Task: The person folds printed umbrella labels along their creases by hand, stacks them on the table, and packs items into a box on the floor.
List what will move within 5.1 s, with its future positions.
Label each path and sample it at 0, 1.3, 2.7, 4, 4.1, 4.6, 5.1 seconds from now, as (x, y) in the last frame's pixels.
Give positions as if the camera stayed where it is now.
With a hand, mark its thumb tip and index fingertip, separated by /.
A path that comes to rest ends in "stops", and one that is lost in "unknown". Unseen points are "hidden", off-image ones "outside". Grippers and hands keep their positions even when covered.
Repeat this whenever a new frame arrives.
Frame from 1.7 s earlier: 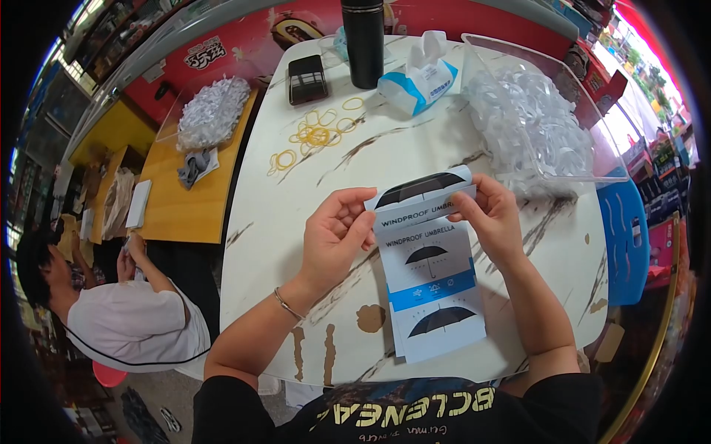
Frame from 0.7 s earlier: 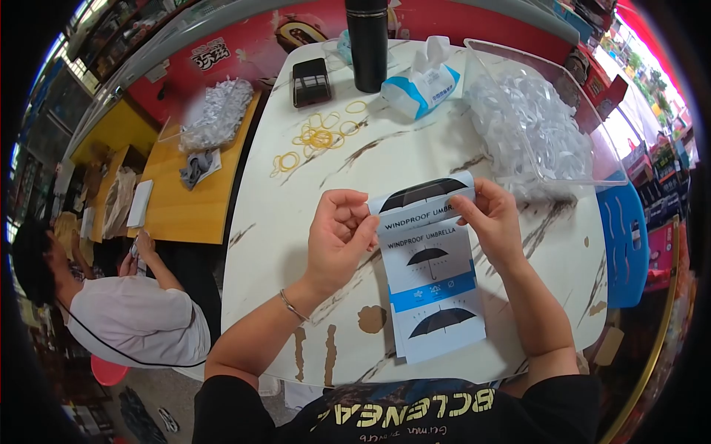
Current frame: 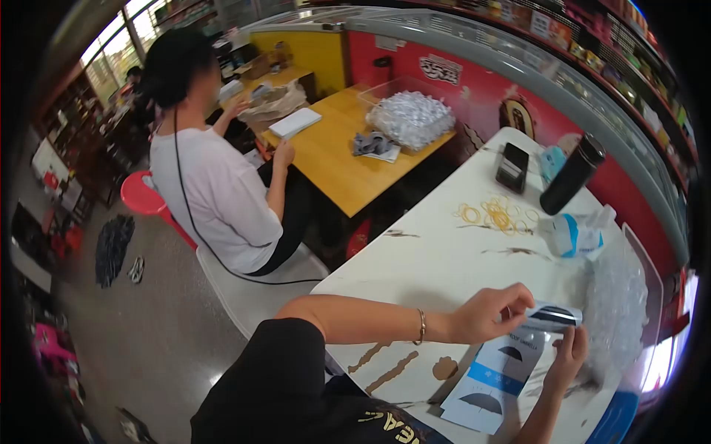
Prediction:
printed umbrella label: (498, 375) (498, 375) (510, 383) (561, 299) (561, 300) (562, 302) (548, 274)
left hand: (520, 319)/(527, 306) (522, 309)/(525, 290) (497, 356)/(515, 358) (527, 318)/(531, 321) (525, 320)/(530, 323) (525, 324)/(530, 326) (524, 289)/(531, 282)
right hand: (570, 329)/(567, 329) (567, 333)/(565, 331) (558, 427)/(576, 403) (519, 340)/(525, 330) (517, 341)/(525, 331) (515, 343)/(526, 331) (626, 329)/(626, 322)

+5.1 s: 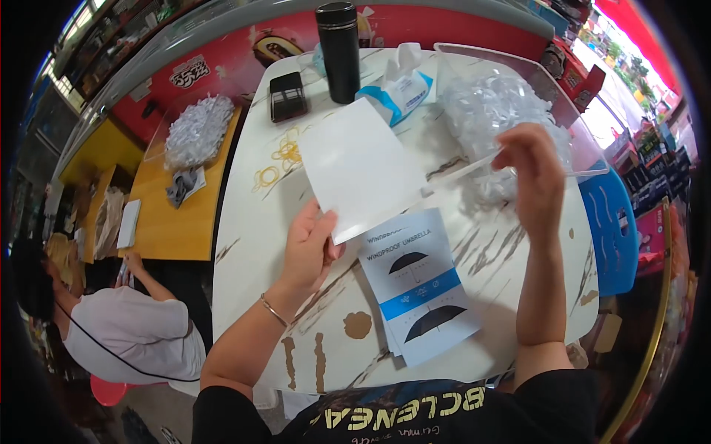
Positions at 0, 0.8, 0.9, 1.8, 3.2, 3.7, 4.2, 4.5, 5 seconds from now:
printed umbrella label: (361, 169) (370, 183) (369, 203) (389, 253) (394, 194) (393, 191) (394, 190) (395, 189) (394, 197)
left hand: (335, 212)/(343, 195) (330, 225)/(359, 199) (303, 212)/(355, 197) (365, 286)/(385, 222) (319, 205)/(328, 188) (334, 220)/(333, 192) (342, 227)/(330, 194) (343, 226)/(331, 195) (339, 223)/(338, 208)
right hand: (512, 145)/(502, 139) (444, 227)/(430, 220) (440, 234)/(434, 232) (427, 271)/(429, 257) (426, 194)/(423, 181) (422, 190)/(427, 170) (422, 191)/(427, 168) (423, 192)/(428, 167) (421, 196)/(425, 172)

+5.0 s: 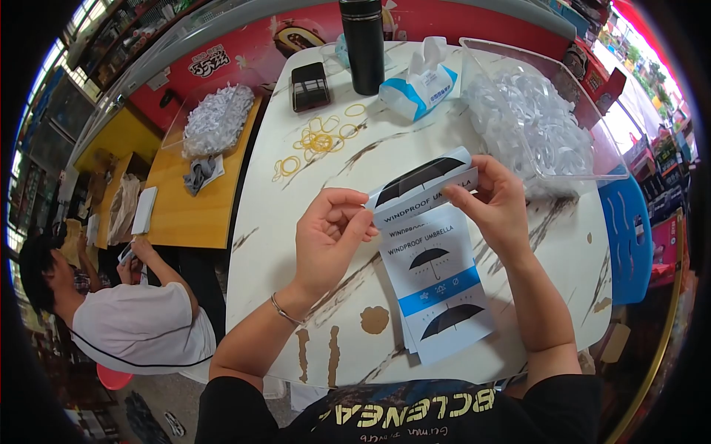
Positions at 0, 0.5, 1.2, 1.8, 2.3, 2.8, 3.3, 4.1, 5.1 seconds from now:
printed umbrella label: (421, 190) (422, 191) (421, 191) (421, 193) (421, 194) (420, 195) (418, 194) (417, 196) (557, 256)
left hand: (365, 214)/(363, 199) (367, 217)/(365, 203) (367, 217)/(364, 205) (367, 218)/(362, 205) (366, 219)/(362, 207) (367, 221)/(361, 210) (370, 226)/(361, 211) (372, 225)/(358, 205) (424, 336)/(452, 278)
right hand: (448, 189)/(453, 166) (448, 190)/(452, 166) (454, 184)/(453, 170) (453, 184)/(452, 175) (451, 185)/(452, 177) (450, 186)/(453, 179) (454, 182)/(455, 176) (459, 174)/(454, 176) (602, 243)/(603, 236)

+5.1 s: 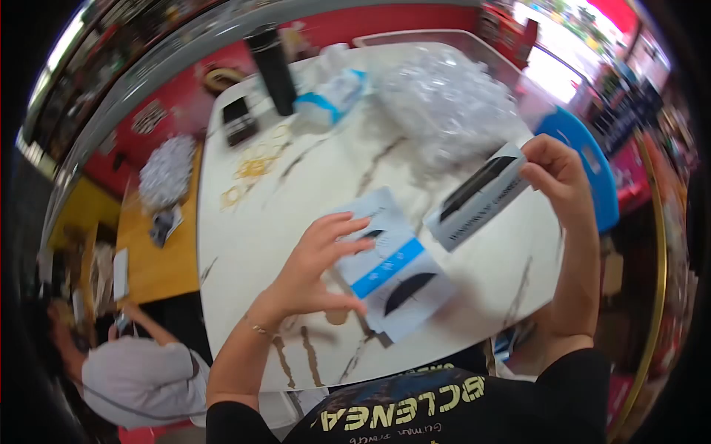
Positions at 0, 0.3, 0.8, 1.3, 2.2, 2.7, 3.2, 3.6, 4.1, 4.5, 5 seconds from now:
printed umbrella label: (478, 198) (588, 298) hidden hidden hidden hidden hidden hidden hidden hidden hidden
printed umbrella label: (389, 265) (389, 265) (389, 250) (317, 174) (329, 172) (329, 170) (310, 168) (322, 170) (317, 168) (329, 170) (349, 218)
left hand: (368, 306)/(373, 244) (364, 315)/(378, 276) (352, 264)/(363, 254) (294, 219)/(307, 199) (305, 223)/(325, 215) (301, 221)/(318, 210) (280, 212)/(292, 199) (285, 215)/(301, 201) (282, 214)/(298, 198) (290, 220)/(307, 198) (245, 204)/(305, 194)
right hand: (521, 169)/(520, 163) (608, 277)/(611, 263) (530, 255)/(520, 220) (349, 170)/(348, 134) (325, 251)/(301, 236) (329, 244)/(310, 237) (430, 61)/(422, 54) (411, 104)/(397, 93) (454, 94)/(451, 77) (399, 166)/(365, 141) (383, 248)/(372, 239)

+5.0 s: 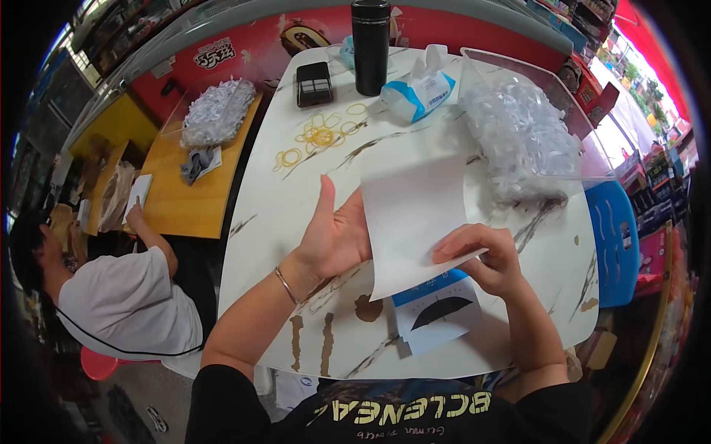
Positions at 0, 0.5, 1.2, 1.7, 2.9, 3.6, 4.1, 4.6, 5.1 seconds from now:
printed umbrella label: (417, 222) (410, 231) (409, 211) (456, 239) (451, 255) stops
left hand: (326, 175)/(394, 186) (393, 240)/(393, 196) (388, 224)/(394, 192) (423, 266)/(426, 222) (409, 275)/(418, 255) (406, 271)/(419, 259) (405, 271)/(419, 260) (404, 267)/(416, 258) (402, 267)/(413, 259)
right hand: (450, 264)/(447, 254) (439, 253)/(435, 248) (436, 209)/(437, 194) (485, 242)/(483, 230) (474, 257)/(478, 240) stops

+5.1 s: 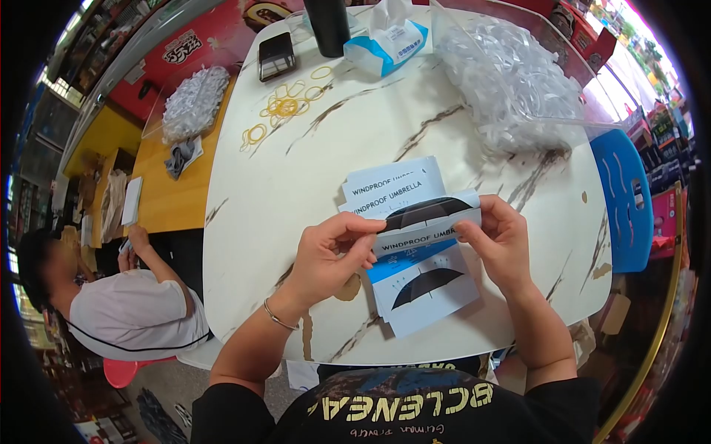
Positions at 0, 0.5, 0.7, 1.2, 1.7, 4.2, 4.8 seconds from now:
printed umbrella label: (413, 262) (413, 262) (413, 262) (413, 262) (413, 262) (429, 253) (451, 194)
left hand: (368, 240)/(379, 229) (368, 240)/(377, 233) (368, 240)/(376, 231) (369, 244)/(375, 225) (392, 267)/(398, 234) unknown
right hand: (459, 226)/(458, 208) (459, 224)/(459, 209) (459, 224)/(459, 209) (462, 220)/(458, 207) (439, 234)/(462, 199) (504, 268)/(496, 262) (510, 114)/(522, 94)

